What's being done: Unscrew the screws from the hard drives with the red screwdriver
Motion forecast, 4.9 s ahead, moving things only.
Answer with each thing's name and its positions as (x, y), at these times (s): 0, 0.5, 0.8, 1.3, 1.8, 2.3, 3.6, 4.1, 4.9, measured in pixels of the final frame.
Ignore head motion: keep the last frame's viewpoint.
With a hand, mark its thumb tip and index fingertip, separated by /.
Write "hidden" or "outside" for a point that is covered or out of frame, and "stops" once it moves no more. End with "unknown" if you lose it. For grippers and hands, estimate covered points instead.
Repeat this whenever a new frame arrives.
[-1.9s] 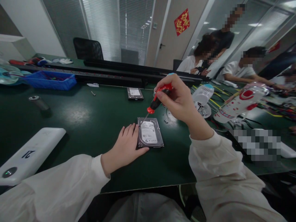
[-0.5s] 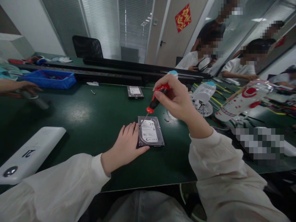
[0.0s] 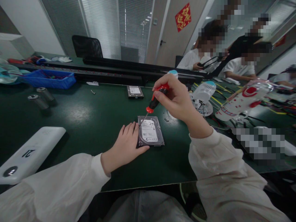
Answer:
right hand: (155, 92)/(154, 91) (155, 92)/(153, 91) (152, 94)/(153, 90) (152, 99)/(144, 83) (151, 98)/(145, 81) (150, 95)/(144, 83) (154, 94)/(145, 82) (149, 95)/(145, 82) (152, 95)/(145, 80)

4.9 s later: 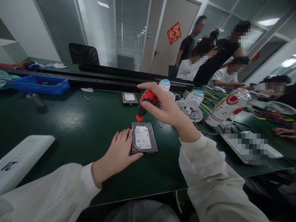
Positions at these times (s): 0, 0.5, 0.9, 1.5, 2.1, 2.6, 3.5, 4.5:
right hand: (144, 104)/(137, 90) (141, 105)/(138, 94) (143, 104)/(139, 95) (143, 105)/(141, 94) (144, 105)/(140, 96) (145, 104)/(140, 94) (142, 104)/(142, 94) (143, 104)/(138, 94)

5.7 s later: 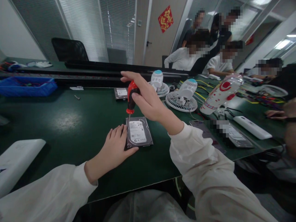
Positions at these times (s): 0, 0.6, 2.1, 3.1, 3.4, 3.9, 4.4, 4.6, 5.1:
right hand: (131, 91)/(121, 75) (125, 94)/(120, 79) (122, 97)/(121, 83) (130, 89)/(123, 78) (125, 91)/(124, 81) (125, 92)/(121, 79) (134, 89)/(119, 78) (127, 93)/(119, 78) (128, 94)/(120, 77)

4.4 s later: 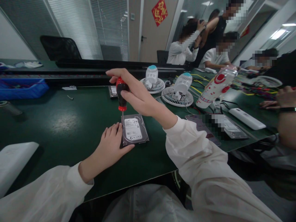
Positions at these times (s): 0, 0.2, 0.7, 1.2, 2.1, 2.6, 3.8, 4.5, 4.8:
right hand: (123, 85)/(107, 74) (116, 89)/(108, 74) (118, 90)/(108, 73) (113, 93)/(113, 74) (118, 90)/(113, 73) (117, 92)/(113, 75) (113, 94)/(118, 79) (126, 85)/(110, 67) (117, 92)/(109, 73)

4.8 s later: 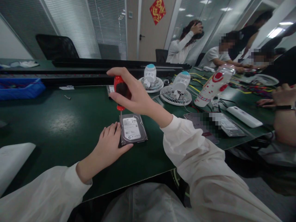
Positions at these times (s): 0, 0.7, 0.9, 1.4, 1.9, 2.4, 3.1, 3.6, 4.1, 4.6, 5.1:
right hand: (114, 91)/(106, 71) (120, 86)/(105, 77) (117, 87)/(106, 76) (116, 89)/(109, 74) (118, 86)/(111, 75) (120, 86)/(109, 72) (117, 88)/(109, 73) (118, 86)/(113, 76) (124, 80)/(110, 68) (120, 89)/(109, 69) (115, 90)/(109, 69)

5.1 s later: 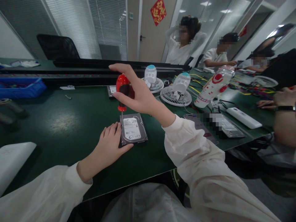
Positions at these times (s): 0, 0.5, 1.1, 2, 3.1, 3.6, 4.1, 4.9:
red and black screwdriver: (122, 101) (125, 101) (123, 101) (127, 94) (172, 128) (169, 130) (170, 131) (174, 130)
right hand: (117, 90)/(111, 70) (116, 90)/(115, 79) (115, 92)/(112, 77) (119, 85)/(121, 69) (171, 137)/(166, 135) (166, 145)/(163, 138) (165, 145)/(163, 137) (142, 143)/(145, 136)

